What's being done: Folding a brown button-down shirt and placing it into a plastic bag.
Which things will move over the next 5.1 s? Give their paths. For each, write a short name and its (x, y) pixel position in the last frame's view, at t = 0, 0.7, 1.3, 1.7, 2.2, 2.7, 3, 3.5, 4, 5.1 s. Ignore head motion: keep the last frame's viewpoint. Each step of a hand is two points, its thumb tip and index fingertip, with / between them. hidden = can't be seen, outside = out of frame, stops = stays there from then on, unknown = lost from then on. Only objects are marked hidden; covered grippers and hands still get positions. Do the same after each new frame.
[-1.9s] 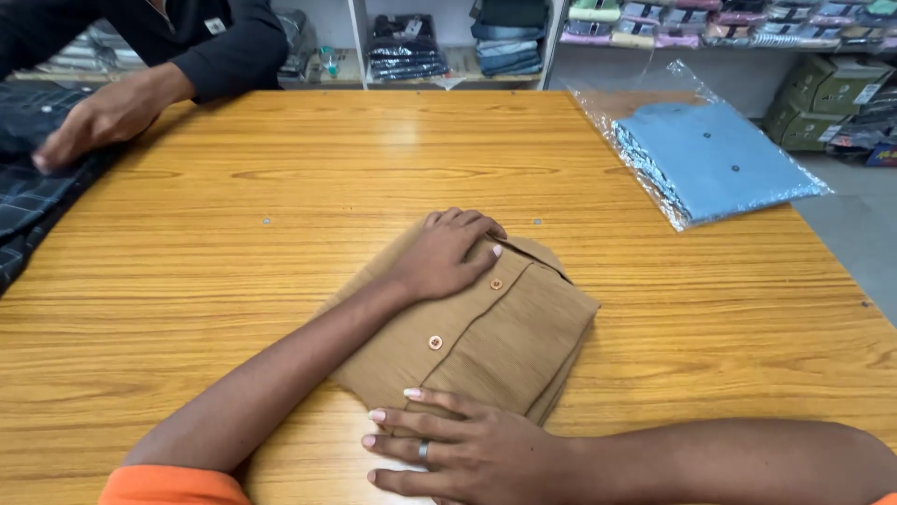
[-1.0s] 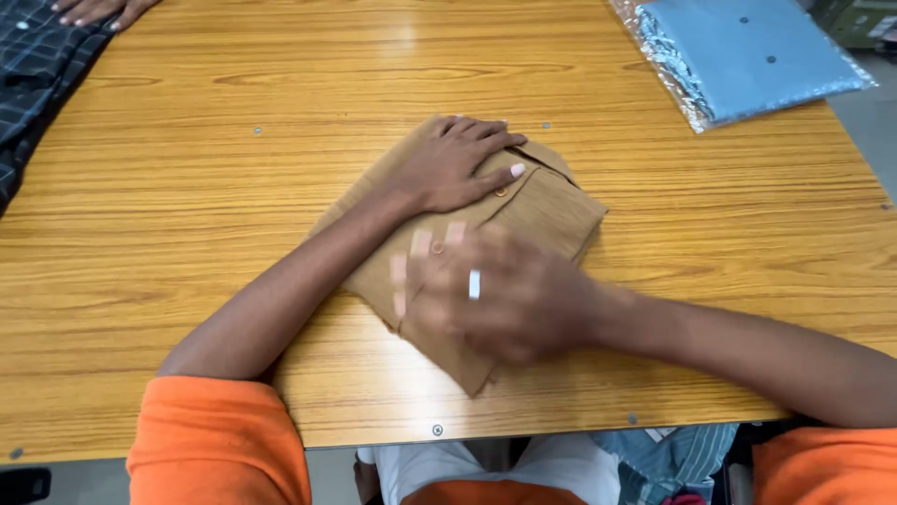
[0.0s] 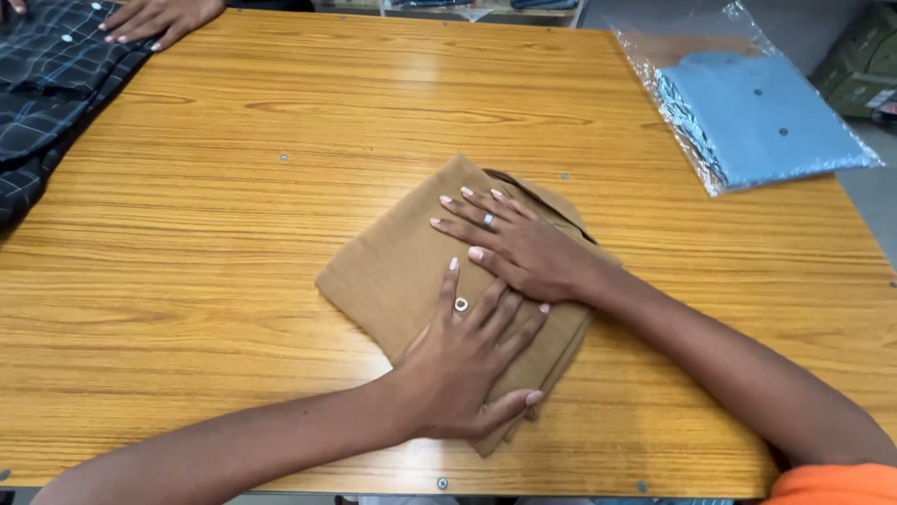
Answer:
brown button-down shirt: (465, 297) (472, 302) (483, 295) (508, 277) (534, 273) (535, 272) (534, 273) (535, 266) (538, 276) (537, 279)
left hand: (534, 395)/(537, 306) (512, 376)/(541, 312) (507, 334)/(503, 267) (490, 309)/(474, 225) (500, 314)/(509, 241) (453, 244)/(442, 188) (488, 310)/(499, 228) (493, 312)/(506, 241) (489, 311)/(505, 242) (495, 298)/(499, 227)
right hand: (471, 250)/(437, 219) (492, 252)/(457, 213) (455, 229)/(422, 199) (486, 214)/(484, 165) (525, 246)/(516, 194) (529, 249)/(518, 205) (528, 257)/(516, 207) (534, 254)/(522, 202) (520, 286)/(510, 215) (519, 292)/(510, 219)

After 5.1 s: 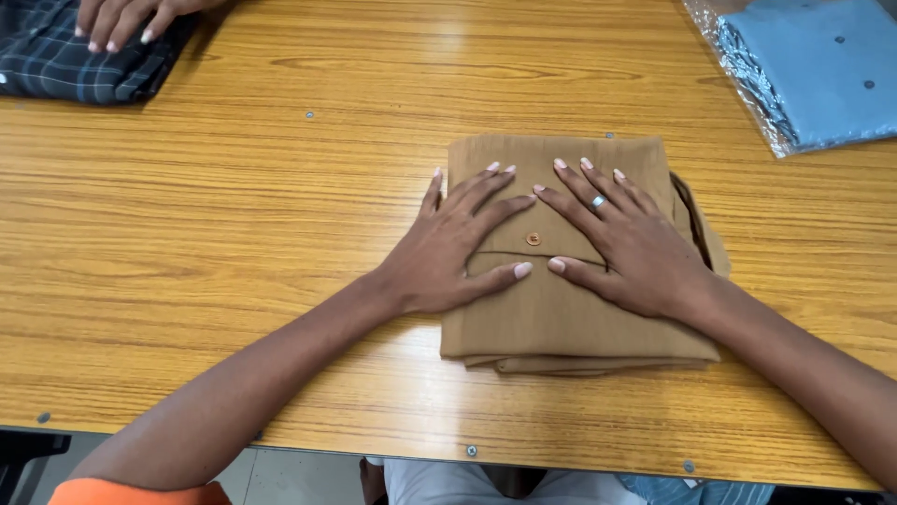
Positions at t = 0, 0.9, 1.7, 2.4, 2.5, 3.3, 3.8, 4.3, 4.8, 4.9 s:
brown button-down shirt: (572, 252) (568, 249) (568, 241) (580, 253) (581, 252) (567, 262) (580, 281) (568, 275) (565, 295) (565, 298)
left hand: (525, 272)/(530, 196) (514, 257)/(528, 202) (541, 310)/(510, 195) (512, 340)/(566, 295) (512, 340)/(570, 300) (500, 330)/(561, 324) (490, 266)/(516, 230) (528, 381)/(558, 290) (533, 373)/(556, 301) (531, 389)/(556, 308)
right hand: (552, 266)/(542, 187) (567, 234)/(582, 224) (539, 279)/(524, 196) (597, 386)/(581, 307) (605, 384)/(578, 323) (632, 336)/(609, 247) (603, 423)/(568, 317) (615, 401)/(577, 309) (576, 447)/(555, 357) (544, 450)/(540, 362)

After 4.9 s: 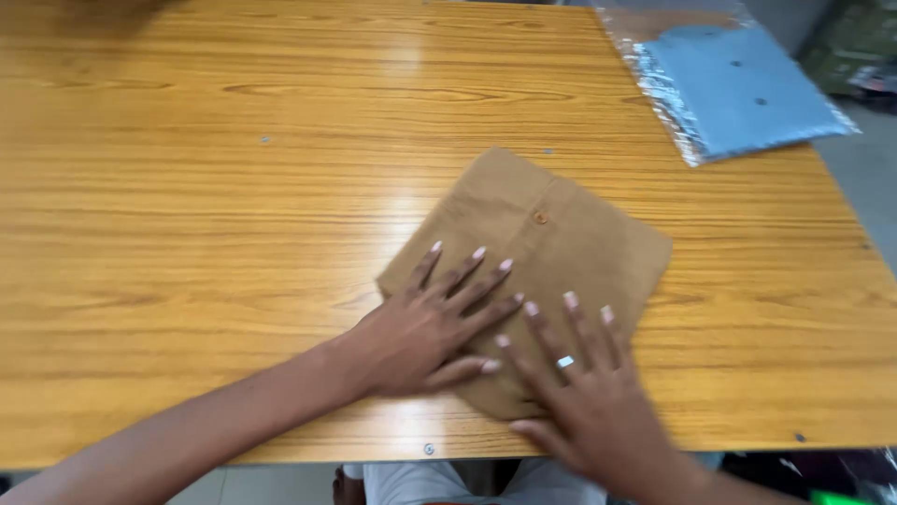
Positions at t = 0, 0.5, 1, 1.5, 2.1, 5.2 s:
brown button-down shirt: (524, 281) (534, 255) (502, 266) stops
left hand: (496, 366)/(517, 293) (442, 277)/(478, 229) (456, 498)/(468, 486) (463, 449)/(463, 425) (422, 406)/(416, 393) unknown
right hand: (509, 423)/(504, 341) (513, 395)/(520, 318) (511, 425)/(516, 380) (483, 399)/(482, 377) (521, 388)/(517, 360) unknown

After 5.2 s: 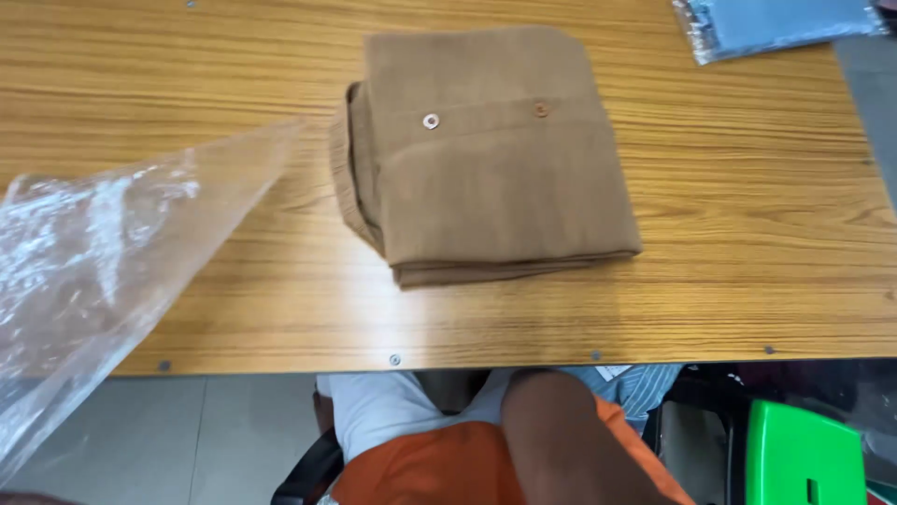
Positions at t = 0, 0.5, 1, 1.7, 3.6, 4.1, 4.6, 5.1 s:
brown button-down shirt: (488, 154) (488, 154) (488, 154) (527, 188) hidden (675, 200) (701, 222) (654, 243)
empty clear plastic bag: hidden (155, 203) (261, 197) (275, 233) (190, 97) (198, 111) (219, 134) (213, 151)

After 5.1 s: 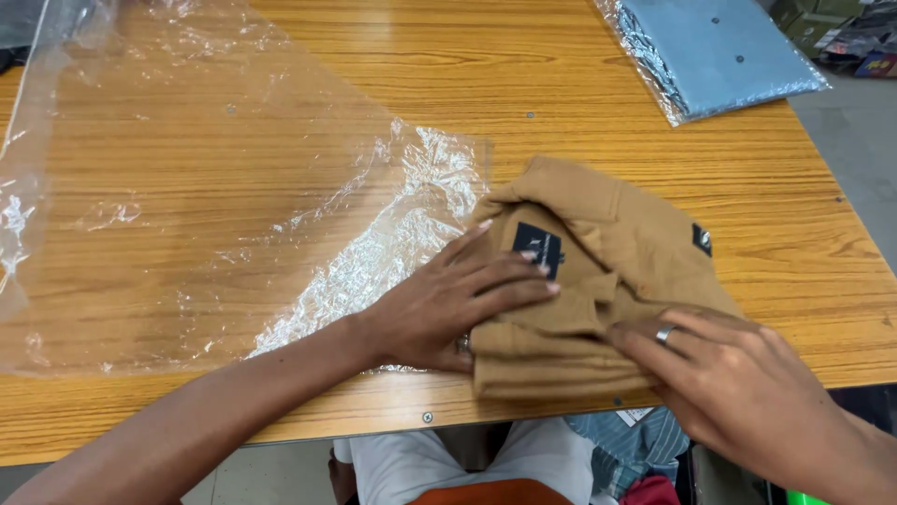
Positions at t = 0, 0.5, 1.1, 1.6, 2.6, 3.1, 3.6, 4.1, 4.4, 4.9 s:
brown button-down shirt: (596, 283) (597, 296) (556, 372) (602, 359) (621, 256) (642, 283) (614, 278) (613, 276) (619, 260) (622, 249)
empty clear plastic bag: (231, 210) (231, 210) (231, 210) (260, 216) (324, 194) (321, 189) (390, 210) (394, 212) (382, 209) (360, 197)
left hand: (499, 374)/(550, 291) (471, 316)/(468, 307) (487, 315)/(510, 284) (468, 252)/(446, 168) (543, 297)/(549, 254) (553, 302)/(555, 254) (503, 205)/(517, 195) (463, 238)/(444, 171) (458, 275)/(428, 188) (449, 264)/(431, 189)
right hand: (670, 381)/(620, 322) (714, 408)/(681, 312) (603, 384)/(536, 469) (574, 312)/(503, 302) (620, 195)/(606, 113) (661, 248)/(589, 240) (571, 351)/(584, 265) (600, 354)/(581, 267) (602, 330)/(590, 257) (609, 311)/(592, 244)

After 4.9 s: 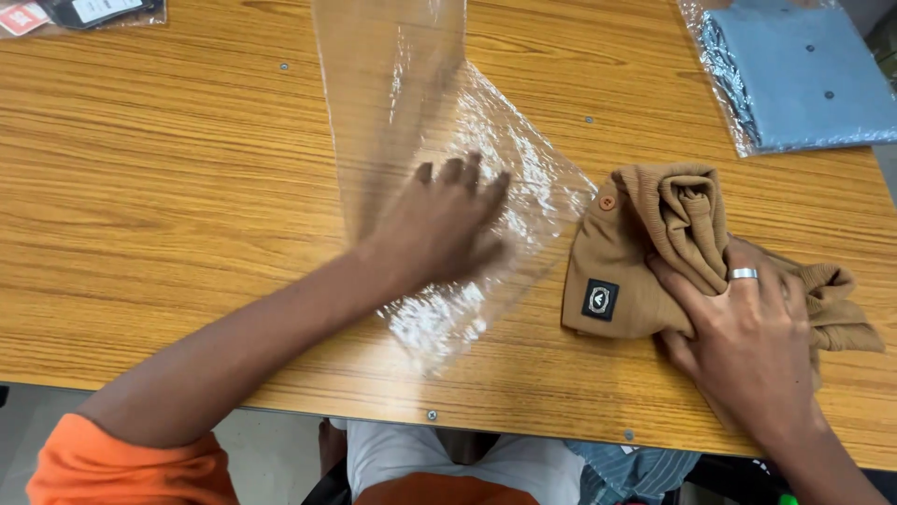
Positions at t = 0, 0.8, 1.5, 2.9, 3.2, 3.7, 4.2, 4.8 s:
brown button-down shirt: (694, 269) (715, 264) (717, 258) (722, 265) (726, 262) (735, 261) (738, 259) (728, 301)
empty clear plastic bag: (442, 175) (370, 69) (395, 136) (280, 132) (380, 186) (406, 175) (408, 170) (393, 183)
left hand: (510, 255)/(503, 177) (312, 39)/(328, 20) (351, 222)/(326, 186) (374, 261)/(387, 222) (448, 265)/(464, 246) (504, 252)/(533, 210) (563, 246)/(565, 184) (543, 193)/(552, 152)
right hand: (666, 331)/(662, 259) (696, 308)/(695, 251) (701, 310)/(699, 253) (705, 324)/(706, 259) (709, 325)/(705, 257) (708, 327)/(710, 259) (726, 318)/(716, 258) (771, 406)/(738, 292)

